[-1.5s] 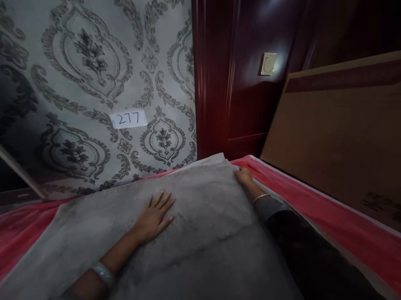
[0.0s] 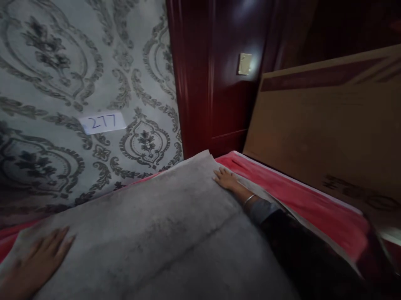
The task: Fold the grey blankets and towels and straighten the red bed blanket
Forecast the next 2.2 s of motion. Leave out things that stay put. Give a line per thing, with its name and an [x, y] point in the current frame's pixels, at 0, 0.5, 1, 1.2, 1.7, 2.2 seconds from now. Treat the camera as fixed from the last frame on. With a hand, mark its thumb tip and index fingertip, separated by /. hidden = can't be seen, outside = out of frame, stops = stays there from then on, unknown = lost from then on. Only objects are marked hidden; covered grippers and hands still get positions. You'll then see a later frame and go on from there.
grey towel with embroidered motif: [157, 246] [174, 242] [174, 242] [174, 242] [175, 243] [172, 248]
grey towel with pale band: hidden [290, 207] [318, 230] [324, 230] stops
right hand: [214, 179]/[214, 172] [335, 247]/[316, 227] [358, 245]/[353, 250] [367, 249]/[358, 250] [338, 262]/[342, 274] [345, 266]/[347, 276]

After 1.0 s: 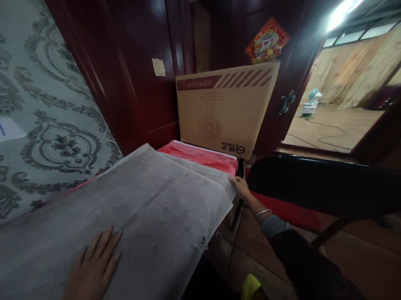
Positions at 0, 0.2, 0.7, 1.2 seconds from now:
left hand: [117, 256]/[120, 235] [115, 255]/[118, 234] [118, 252]/[117, 233] [118, 266]/[118, 243]
right hand: [229, 176]/[230, 180] [232, 177]/[231, 179] [219, 187]/[222, 192] [222, 187]/[224, 192]

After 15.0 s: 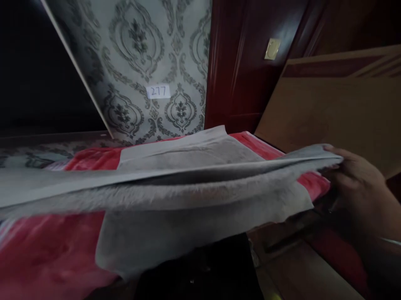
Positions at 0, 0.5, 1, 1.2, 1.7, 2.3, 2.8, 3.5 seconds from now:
grey towel with embroidered motif: [182, 179] [170, 120] [184, 183] [184, 182] [176, 184] stops
right hand: [311, 141]/[314, 154] [317, 104]/[316, 122] [273, 185]/[279, 187] [256, 187]/[255, 184] [211, 208]/[210, 205] [195, 195]/[191, 181] [199, 188]/[194, 176] [237, 149]/[235, 148]

